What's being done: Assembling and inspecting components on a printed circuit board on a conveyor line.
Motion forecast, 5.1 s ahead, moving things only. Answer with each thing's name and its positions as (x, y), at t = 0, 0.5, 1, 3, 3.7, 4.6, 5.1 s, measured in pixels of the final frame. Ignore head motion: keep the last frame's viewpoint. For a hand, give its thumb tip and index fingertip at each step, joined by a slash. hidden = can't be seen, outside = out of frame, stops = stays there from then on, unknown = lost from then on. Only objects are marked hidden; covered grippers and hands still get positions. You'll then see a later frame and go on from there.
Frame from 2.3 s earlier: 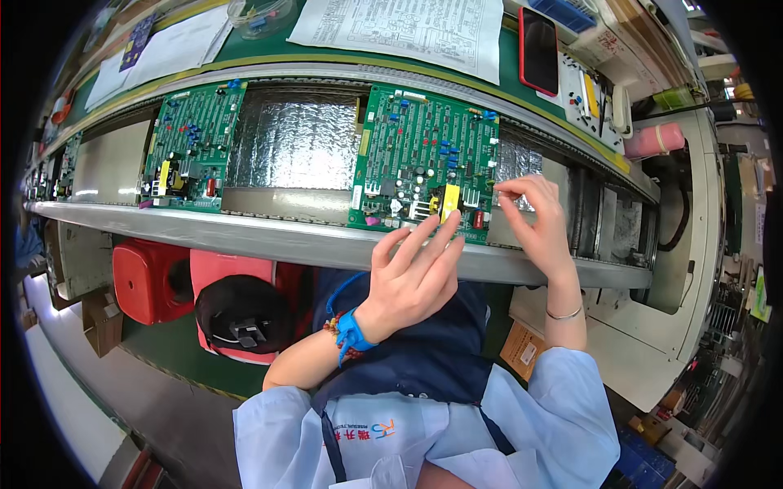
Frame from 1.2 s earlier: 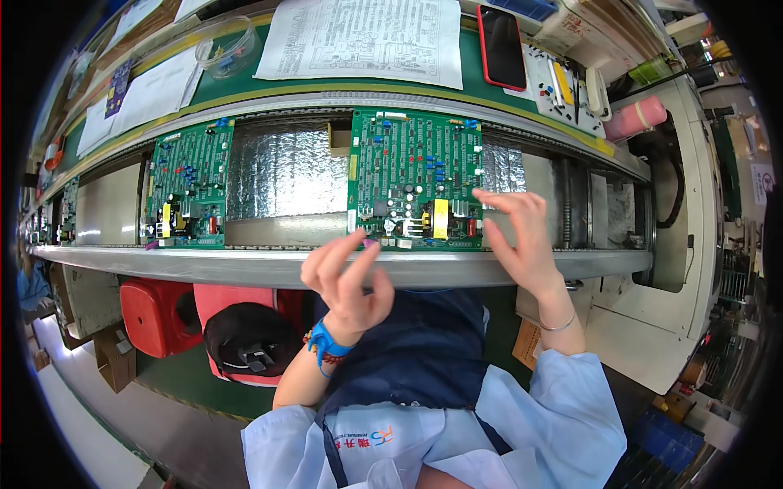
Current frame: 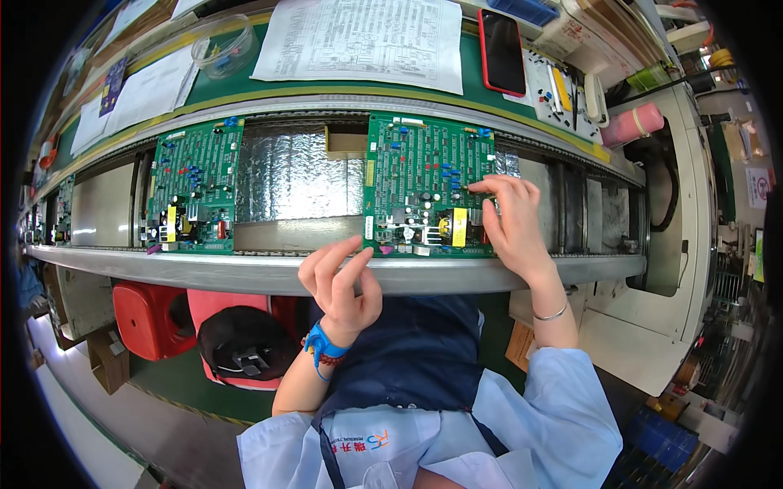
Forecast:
green circuit board with yellow transformer: (196, 187) (196, 187) (196, 187) (196, 187) (196, 183) (248, 162) (281, 161)
left hand: (357, 266)/(366, 249) (349, 267)/(356, 248) (340, 268)/(349, 250) (319, 254)/(323, 237) (127, 237)/(125, 228) (167, 203)/(171, 192) (197, 209)/(193, 194)
right hand: (487, 203)/(481, 190) (481, 207)/(468, 189) (459, 192)/(440, 163) (457, 193)/(442, 163) (453, 193)/(439, 165) (407, 94)/(405, 75) (362, 88)/(366, 88)

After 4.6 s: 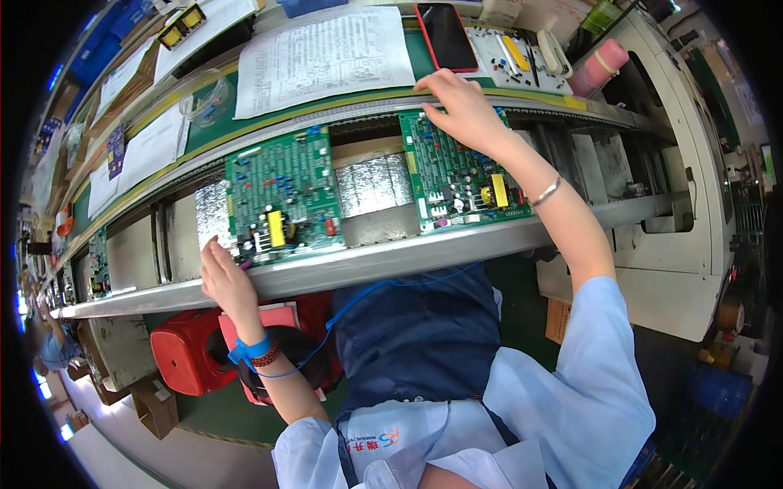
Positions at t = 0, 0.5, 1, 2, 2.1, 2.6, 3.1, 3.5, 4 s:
green circuit board with yellow transformer: (462, 171) (462, 171) (462, 171) (462, 171) (462, 171) (462, 171) (462, 171) (477, 171) (491, 168)
green circuit board with yellow transformer: (284, 198) (321, 189) (332, 196) stops
left hand: (214, 246)/(214, 237) (251, 244)/(243, 232) (253, 279)/(245, 264) (276, 296)/(273, 280) (277, 298)/(272, 281) (298, 296)/(296, 276) (359, 291)/(357, 264) (397, 283)/(392, 252) (416, 270)/(411, 237)
right hand: (426, 107)/(420, 91) (387, 109)/(391, 108) (286, 234)/(286, 229) (334, 217)/(328, 205) (350, 213)/(343, 201) (399, 217)/(390, 209) (412, 223)/(403, 210) (425, 219)/(419, 207) (437, 217)/(434, 202)

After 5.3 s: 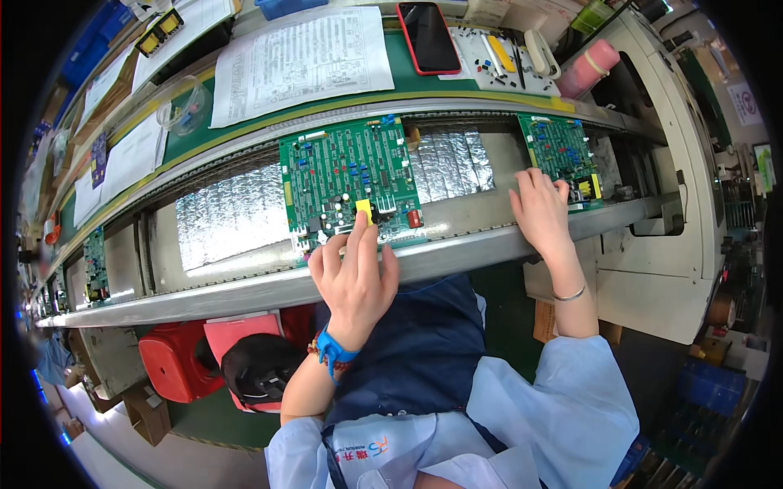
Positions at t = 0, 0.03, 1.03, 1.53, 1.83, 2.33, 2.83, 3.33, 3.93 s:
green circuit board with yellow transformer: (560, 160) (562, 160) (589, 159) (590, 160) (594, 161) (597, 161) (599, 162) (615, 163) (634, 162)
left hand: (379, 248)/(372, 224) (379, 247)/(372, 223) (319, 265)/(317, 243) (339, 240)/(338, 220) (344, 235)/(347, 214) (379, 231)/(380, 199) (376, 216)/(373, 184) (299, 175)/(297, 151) (260, 153)/(269, 141)
right hand: (514, 193)/(519, 181) (515, 193)/(521, 181) (552, 185)/(557, 171) stops

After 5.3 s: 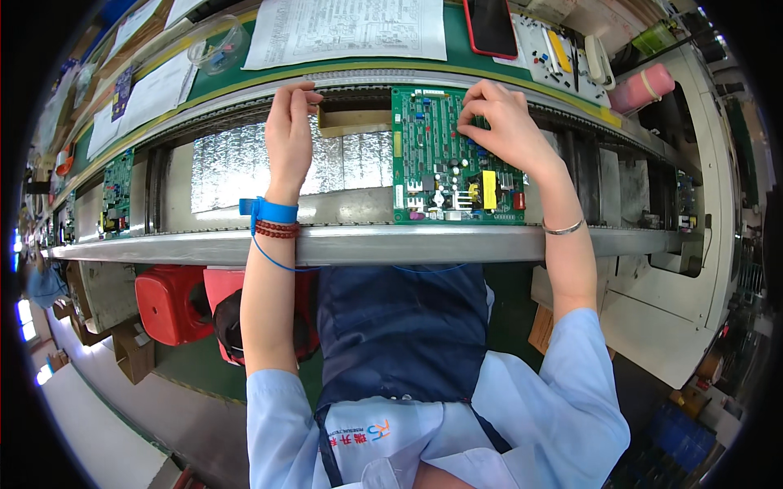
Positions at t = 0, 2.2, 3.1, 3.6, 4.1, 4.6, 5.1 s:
left hand: (299, 91)/(312, 85) (273, 94)/(288, 88) (272, 97)/(287, 90) (277, 96)/(294, 90) (289, 100)/(303, 92) stops
right hand: (465, 131)/(470, 126) (460, 121)/(457, 116) (459, 119)/(454, 118) (477, 108)/(473, 106) (492, 113)/(485, 91) (528, 94)/(523, 77) (508, 110)/(504, 91)

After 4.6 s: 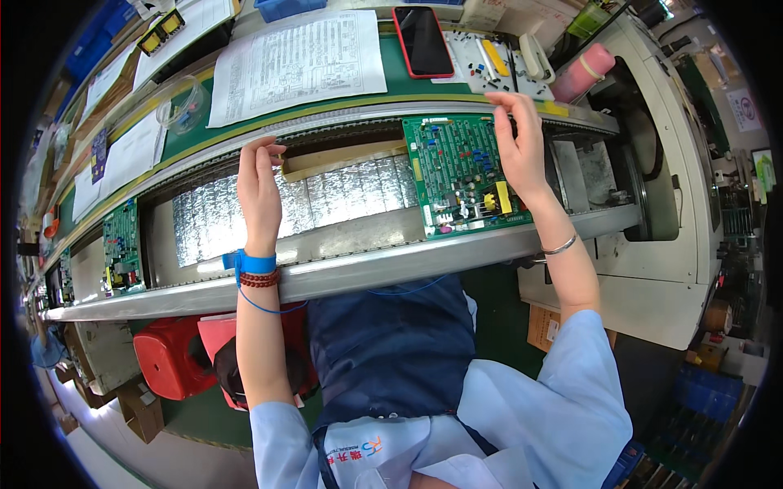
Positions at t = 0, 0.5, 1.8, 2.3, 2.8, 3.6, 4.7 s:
green circuit board with yellow transformer: (466, 174) (466, 174) (521, 166) (570, 166) (588, 167) stops
green circuit board with yellow transformer: (122, 248) (122, 248) (122, 248) (122, 248) (122, 248) (148, 236) (253, 206)
left hand: (263, 149)/(275, 139) (264, 149)/(277, 138) (265, 151)/(279, 141) (268, 149)/(281, 141) (203, 158)/(217, 143) (112, 281)/(108, 280) (154, 242)/(190, 246)
right hand: (496, 112)/(489, 97) (479, 131)/(473, 113) (447, 195)/(451, 179) (508, 181)/(518, 171) (532, 174)/(537, 157) (495, 166)/(497, 148) (400, 116)/(398, 100)

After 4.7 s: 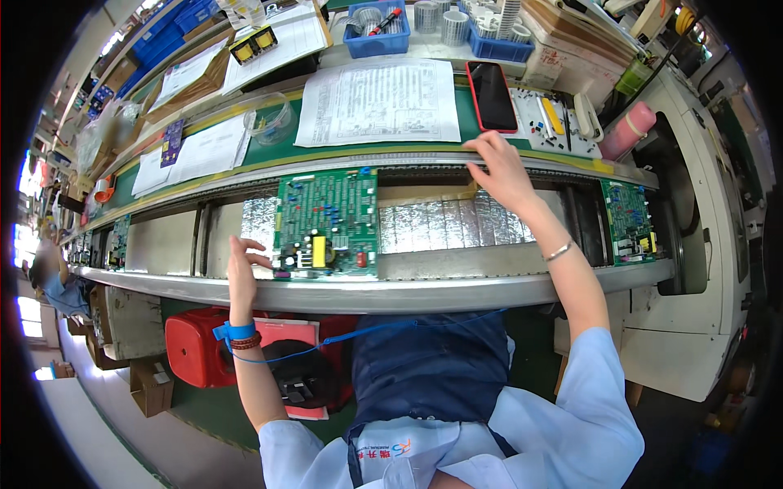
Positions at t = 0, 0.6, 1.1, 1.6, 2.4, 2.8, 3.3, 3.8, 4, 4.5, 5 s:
green circuit board with yellow transformer: (630, 221) (630, 221) (630, 221) (630, 221) (630, 221) (634, 220) (636, 220) (642, 221) (644, 221) (660, 222) (666, 222)
green circuit board with yellow transformer: (327, 225) (408, 224) (431, 223) stops
left hand: (229, 237)/(261, 249) (319, 239)/(340, 247) (343, 283)/(348, 269) (378, 308)/(379, 293) (412, 315)/(419, 298) (412, 302)/(416, 285) (425, 311)/(439, 289) (614, 405)/(601, 359) (562, 370)/(567, 357) (445, 294)/(454, 272) (466, 300)/(468, 287)
right hand: (472, 163)/(471, 148) (434, 168)/(438, 163) (401, 261)/(403, 256) (421, 252)/(416, 239) (580, 233)/(585, 221) (593, 232)/(599, 223) (602, 233)/(611, 225) unknown

